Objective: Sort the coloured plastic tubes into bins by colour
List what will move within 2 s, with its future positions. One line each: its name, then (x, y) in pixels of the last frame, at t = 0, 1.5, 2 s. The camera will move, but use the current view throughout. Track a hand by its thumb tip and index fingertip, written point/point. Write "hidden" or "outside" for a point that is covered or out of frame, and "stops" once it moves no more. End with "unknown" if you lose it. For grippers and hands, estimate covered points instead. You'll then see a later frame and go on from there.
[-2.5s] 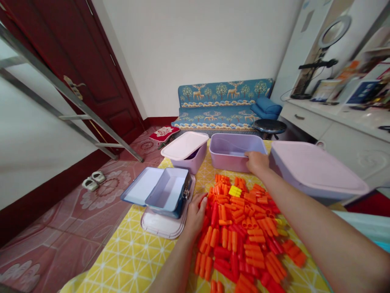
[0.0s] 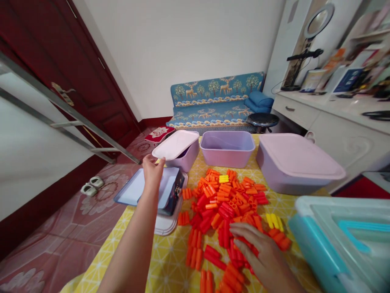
pale pink bin lid: (175, 145) (132, 265) (129, 264)
left hand: (166, 158)/(156, 155) (100, 247)/(97, 250) (125, 215)/(128, 209)
right hand: (238, 239)/(229, 233) (162, 273)/(165, 247) (178, 292)/(171, 280)

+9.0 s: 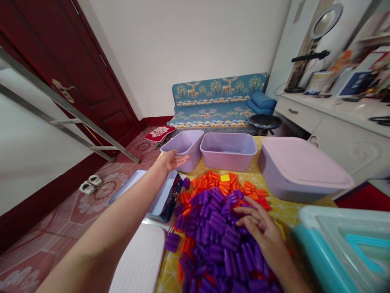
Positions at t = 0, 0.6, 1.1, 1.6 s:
left hand: (181, 150)/(186, 152) (191, 160)/(191, 153) (190, 164)/(193, 164) (216, 181)/(219, 170)
right hand: (246, 217)/(246, 199) (244, 217)/(239, 209) stops

